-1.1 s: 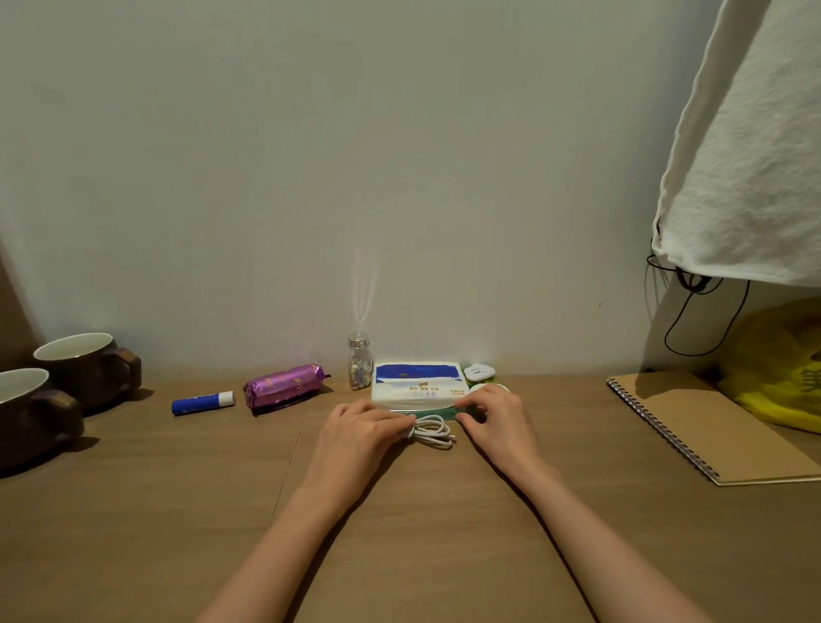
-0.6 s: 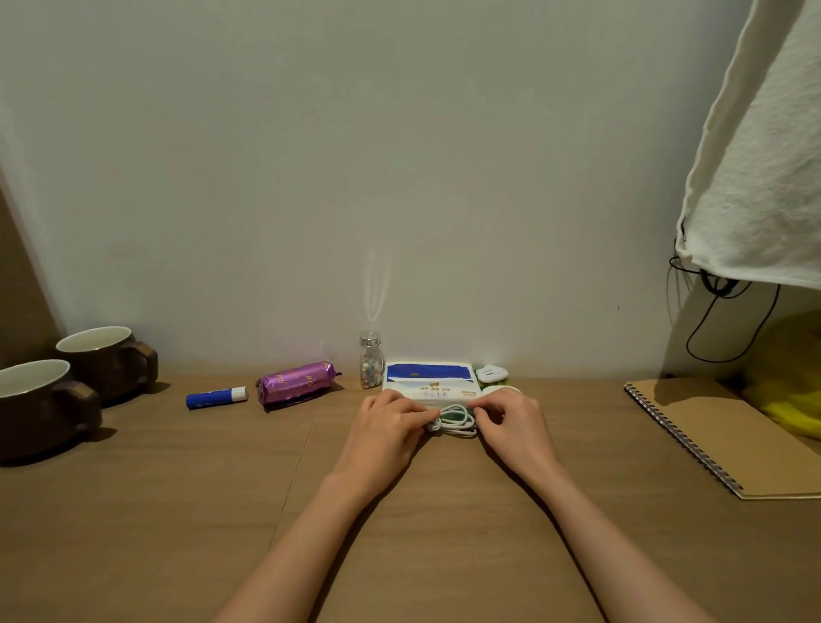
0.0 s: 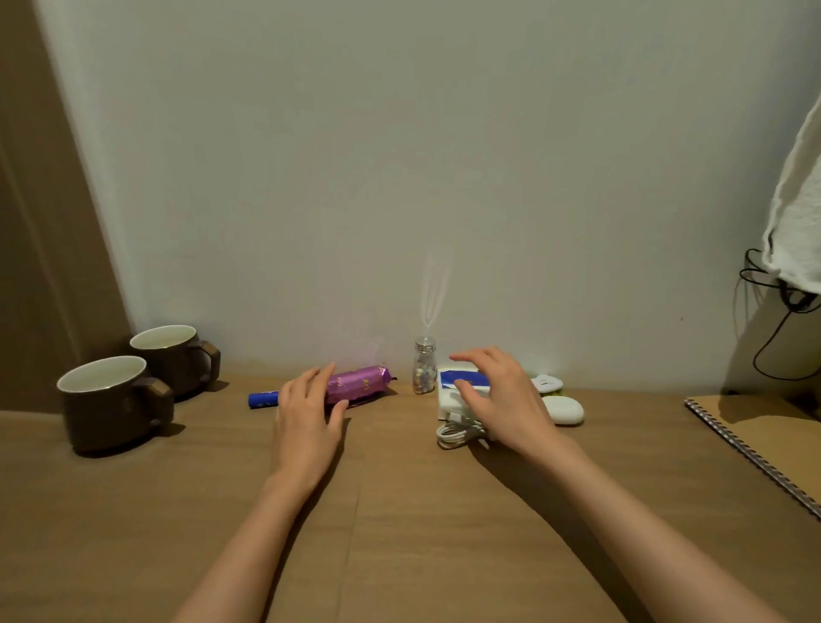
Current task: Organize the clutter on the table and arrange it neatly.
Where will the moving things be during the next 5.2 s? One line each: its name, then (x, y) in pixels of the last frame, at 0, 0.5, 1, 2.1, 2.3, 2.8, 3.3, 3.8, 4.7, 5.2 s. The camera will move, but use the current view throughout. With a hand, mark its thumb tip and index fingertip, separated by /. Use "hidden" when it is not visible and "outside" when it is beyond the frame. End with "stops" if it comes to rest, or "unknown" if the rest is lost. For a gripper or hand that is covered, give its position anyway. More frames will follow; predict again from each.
shiny purple snack packet: (353, 384) (359, 389) (396, 390) (420, 400) stops
small clear glass bottle: (425, 366) (421, 366) (453, 354) (390, 359) (391, 366) (387, 367) (392, 366) stops
blue and white glue stick: (269, 399) (269, 399) (269, 399) (269, 399) (278, 398) (316, 390) (383, 399) (397, 405) (404, 400) (403, 401)
left hand: (344, 400)/(327, 362) (354, 402)/(341, 365) (420, 413)/(393, 366) (277, 402)/(268, 367) (277, 401)/(274, 373) (314, 392)/(320, 377) (384, 396)/(384, 381) (392, 398)/(398, 378) (401, 420)/(406, 389) (397, 379)/(374, 355)
right hand: (459, 380)/(451, 356) (417, 349)/(413, 332) (455, 336)/(451, 315) (391, 341)/(382, 324) (391, 350)/(379, 334) (385, 353)/(377, 334) (399, 353)/(384, 334) (399, 351)/(386, 333) (420, 353)/(406, 332) (556, 384)/(558, 368)

